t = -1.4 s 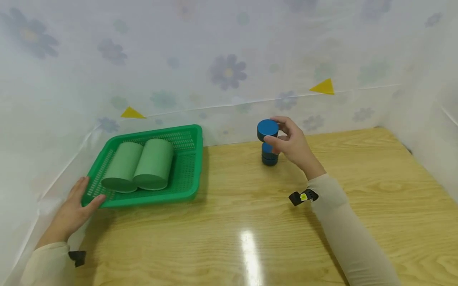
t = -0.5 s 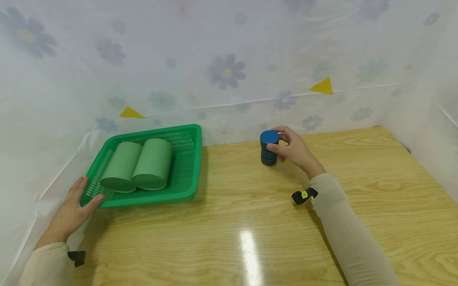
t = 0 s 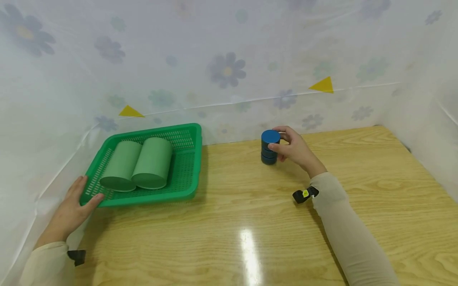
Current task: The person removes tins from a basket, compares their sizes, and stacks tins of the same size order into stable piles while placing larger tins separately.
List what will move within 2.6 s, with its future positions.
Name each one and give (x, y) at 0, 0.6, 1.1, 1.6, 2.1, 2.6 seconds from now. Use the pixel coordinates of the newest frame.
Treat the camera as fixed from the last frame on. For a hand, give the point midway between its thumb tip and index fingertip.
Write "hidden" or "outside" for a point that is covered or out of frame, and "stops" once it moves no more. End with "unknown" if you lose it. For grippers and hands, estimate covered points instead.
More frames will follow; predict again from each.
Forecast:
right hand: (273, 137) (273, 137) (280, 129) (271, 120) (236, 120) (204, 119)

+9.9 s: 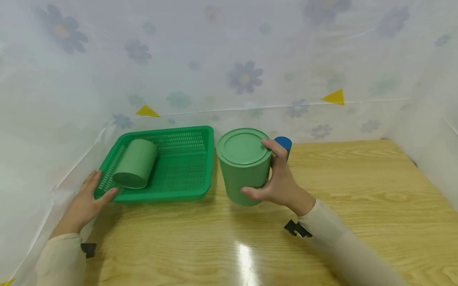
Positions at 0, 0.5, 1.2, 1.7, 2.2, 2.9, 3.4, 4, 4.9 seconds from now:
large green tin: (245, 167) (281, 175) (333, 163) (345, 155) (344, 154) (341, 150) stops
right hand: (255, 165) (294, 177) (348, 165) (356, 153) (355, 149) (350, 146) (350, 145) (353, 141) (334, 115)

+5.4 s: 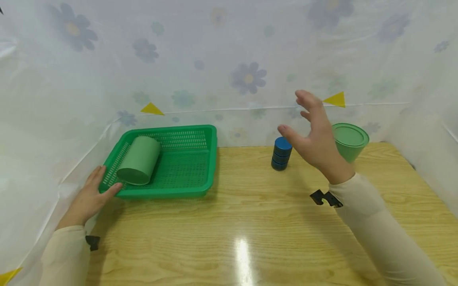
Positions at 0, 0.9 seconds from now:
right hand: (290, 110) (213, 107)

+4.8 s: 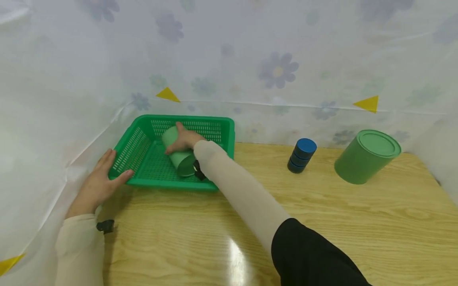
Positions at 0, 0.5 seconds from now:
large green tin: (180, 152) (178, 142)
right hand: (173, 136) (169, 126)

